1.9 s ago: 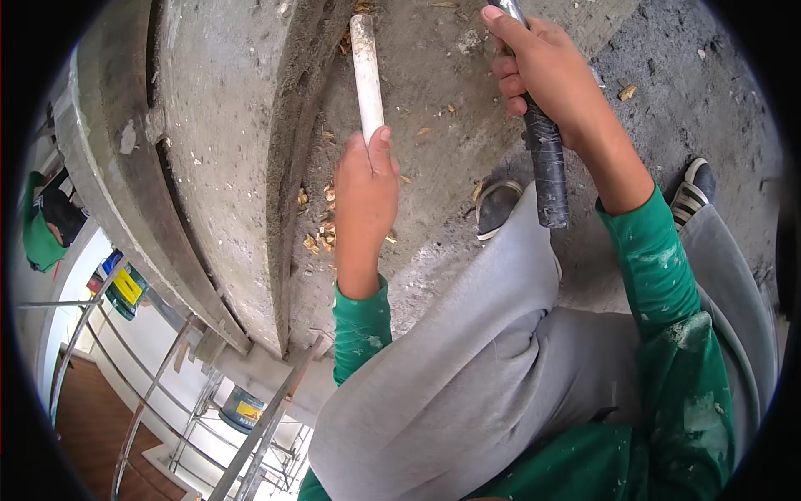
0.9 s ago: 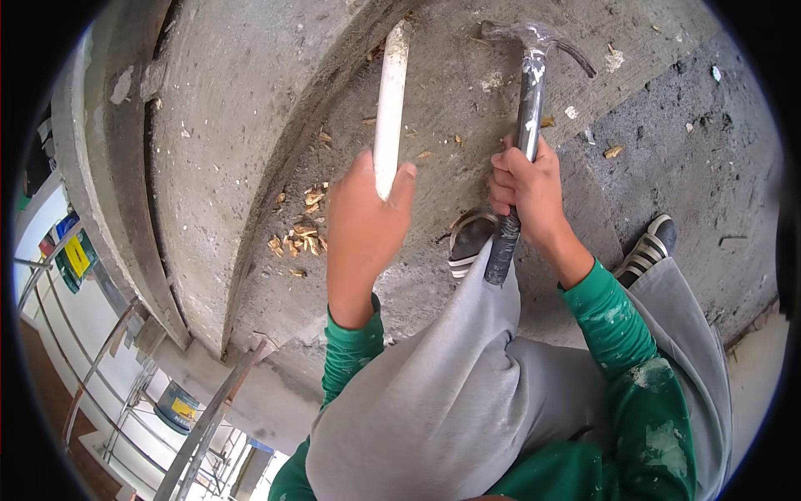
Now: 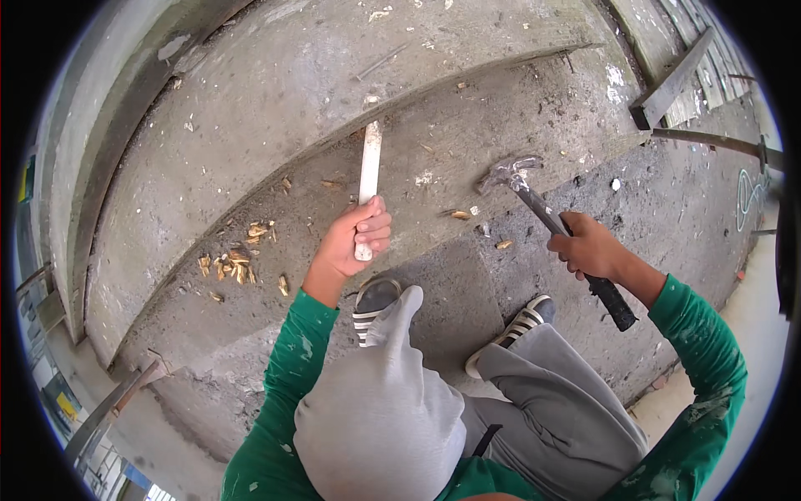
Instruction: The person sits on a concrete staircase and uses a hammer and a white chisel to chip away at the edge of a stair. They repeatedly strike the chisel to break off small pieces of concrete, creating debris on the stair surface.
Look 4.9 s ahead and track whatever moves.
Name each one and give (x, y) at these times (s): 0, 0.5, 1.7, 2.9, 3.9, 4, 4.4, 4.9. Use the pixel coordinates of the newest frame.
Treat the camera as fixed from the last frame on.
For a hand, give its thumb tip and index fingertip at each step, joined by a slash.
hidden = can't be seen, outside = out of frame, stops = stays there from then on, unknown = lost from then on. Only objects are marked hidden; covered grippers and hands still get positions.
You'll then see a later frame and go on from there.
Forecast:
claw hammer with black grip: (557, 229) (539, 240) (501, 210) (541, 165) (574, 254) stops
white pipe-handled chisel: (369, 188) (358, 181) (358, 178) (397, 208) (391, 246) (410, 256) (365, 222) (317, 205)
left hand: (377, 200)/(380, 214) (368, 207)/(348, 218) (363, 195)/(343, 194) (390, 219)/(365, 211) (388, 267)/(372, 253) (396, 274)/(382, 256) (366, 246)/(351, 245) (323, 227)/(311, 230)
right hand: (552, 244)/(562, 247) (532, 250)/(544, 234) (487, 201)/(500, 220) (541, 176)/(544, 162) (537, 223)/(536, 213) (536, 225)/(537, 216) (537, 220)/(535, 202) (535, 222)/(532, 211)

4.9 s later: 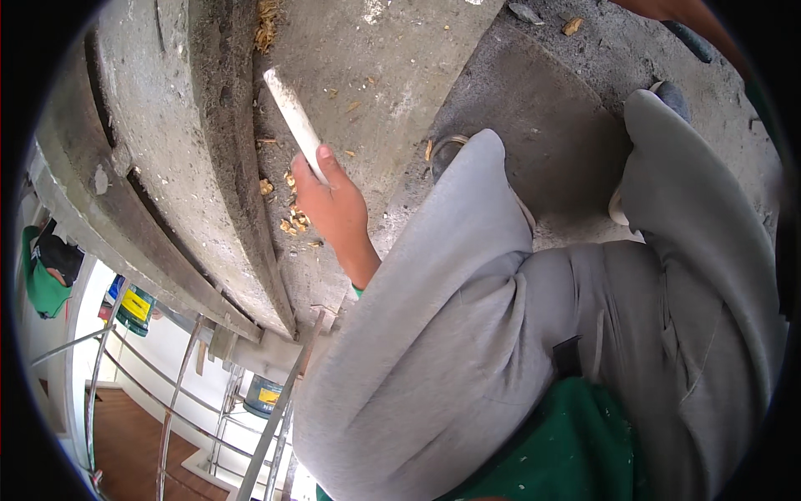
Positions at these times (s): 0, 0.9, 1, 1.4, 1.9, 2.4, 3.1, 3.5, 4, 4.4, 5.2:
claw hammer with black grip: (678, 30) (679, 33) outside outside outside (457, 13) outside outside outside outside (384, 56)
white pipe-handled chisel: (302, 132) (327, 88) (322, 84) (310, 101) (316, 102) (300, 100) (285, 108) (290, 89) (270, 114) (250, 141) (249, 125)
left hand: (320, 146)/(320, 153) (345, 110)/(345, 118) (342, 104)/(342, 111) (319, 121)/(315, 119) (323, 123)/(311, 120) (304, 124)/(291, 111) (284, 138)/(270, 127) (277, 149)/(259, 144) (215, 159)/(194, 165) (185, 144)/(155, 145) (183, 129)/(157, 136)
right hand: outside outside outside outside outside (465, 28)/outside (472, 14)/outside (447, 3)/outside (447, 1)/outside (457, 7)/outside (399, 78)/(394, 41)

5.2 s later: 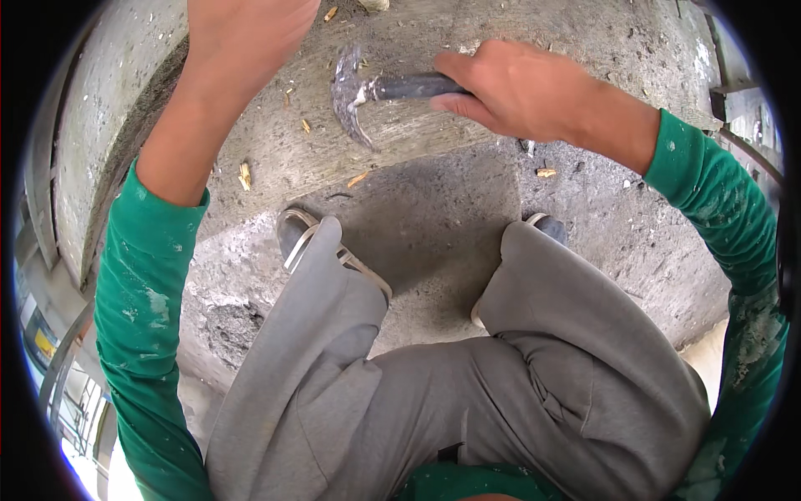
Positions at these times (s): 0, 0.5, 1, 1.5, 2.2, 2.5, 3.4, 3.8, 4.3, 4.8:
claw hammer with black grip: (451, 84) (481, 115) (487, 100) (493, 31) (472, 156) (506, 48) (518, 78) (523, 90) (550, 137) (546, 135)
white pipe-handled chisel: (373, 4) outside hidden hidden outside outside (459, 2) outside outside outside
left hand: outside outside outside outside outside outside (572, 52)/(555, 46) (576, 43)/(551, 38) (604, 16)/outside outside
right hand: (447, 109)/(464, 83) (475, 134)/(487, 98) (478, 111)/(502, 82) (474, 76)/(520, 58) (454, 170)/(478, 132) (485, 62)/(513, 49) (516, 101)/(521, 78) (509, 114)/(527, 98) (546, 154)/(567, 149) (540, 154)/(560, 150)

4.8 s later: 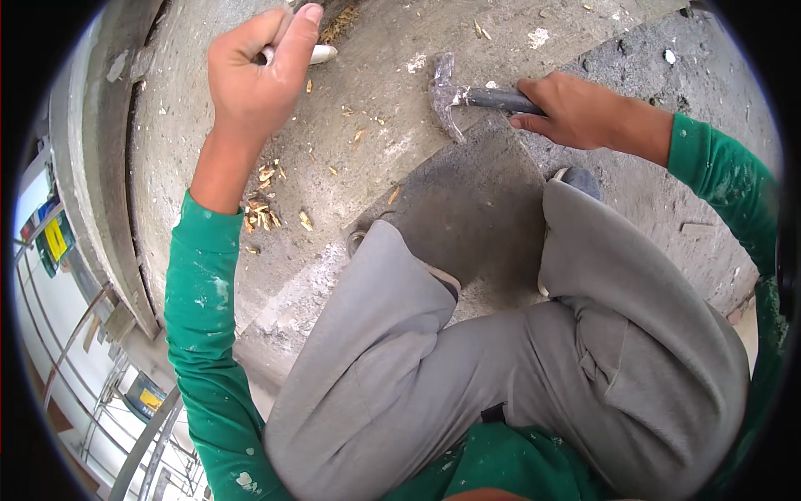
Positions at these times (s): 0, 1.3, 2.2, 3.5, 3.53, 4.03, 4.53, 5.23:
claw hammer with black grip: (519, 100) (522, 103) (525, 119) outside stops
white pipe-handled chisel: (294, 55) (298, 67) (389, 41) (389, 38) (388, 39) (394, 21) (405, 30) (385, 59)
left hand: (320, 18)/(291, 63) (310, 64)/(294, 87) (491, 45)/(465, 30) (354, 73)/(340, 56) (352, 72)/(340, 57) (360, 56)/(352, 46) (409, 49)/(400, 22) (426, 69)/(428, 28)
right hand: (520, 119)/(542, 107) (529, 123)/(540, 100) (519, 139)/(524, 107) (403, 50)/(421, 26) (400, 52)/(420, 26) (419, 25)/outside (424, 46)/(446, 21) (435, 70)/(449, 60)

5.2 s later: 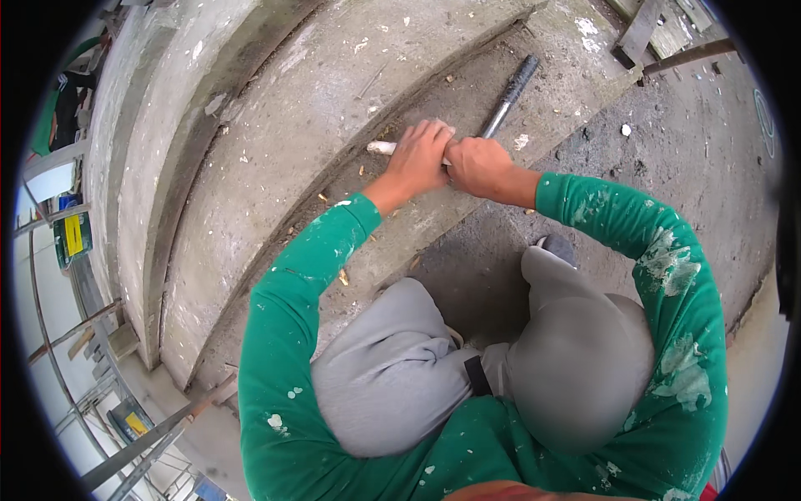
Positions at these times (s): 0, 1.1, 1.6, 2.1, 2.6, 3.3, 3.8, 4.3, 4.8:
claw hammer with black grip: (496, 119) (496, 119) (496, 119) (496, 119) (496, 119) (524, 116) (504, 153) (481, 178) (460, 216)
white pipe-handled chisel: (419, 153) (446, 122) (441, 113) (428, 108) (438, 138) (429, 137) (424, 138) (419, 142) (407, 157)
left hand: (448, 162)/(450, 132) (443, 133)/(434, 119) (438, 121)/(429, 111) (462, 186)/(469, 155) (439, 159)/(443, 128) (488, 151)/(489, 137) (487, 142)/(485, 123) (491, 144)/(485, 126) (484, 143)/(475, 126)
right hand: (453, 164)/(463, 156) (474, 125)/(469, 114) (471, 112)/(478, 111) (456, 108)/(463, 83) (470, 145)/(481, 140) (552, 105)/(551, 89) (522, 143)/(528, 158) (485, 184)/(488, 181) (489, 237)/(488, 230)

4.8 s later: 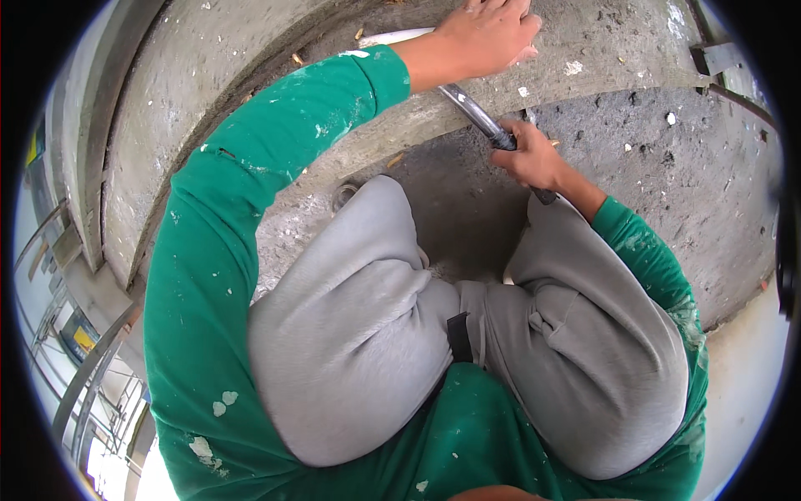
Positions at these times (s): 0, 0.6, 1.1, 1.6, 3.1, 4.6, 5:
claw hammer with black grip: (482, 120) (574, 105) (581, 71) (589, 72) (580, 66) (575, 75) (575, 72)
white pipe-handled chisel: (423, 34) (291, 92) (403, 63) (442, 42) (487, 46) (495, 48) (493, 43)
left hand: (530, 50)/(525, 26) (283, 112)/(279, 93) (403, 86)/(396, 73) (445, 60)/(442, 60) (497, 60)/(501, 61) (505, 56)/(506, 65) (503, 53)/(502, 59)
right hand: (496, 158)/(495, 150) (547, 109)/(543, 110) (556, 64)/(534, 81) (555, 66)/(532, 78) (544, 45)/(534, 72) (540, 50)/(526, 66) (541, 49)/(527, 67)

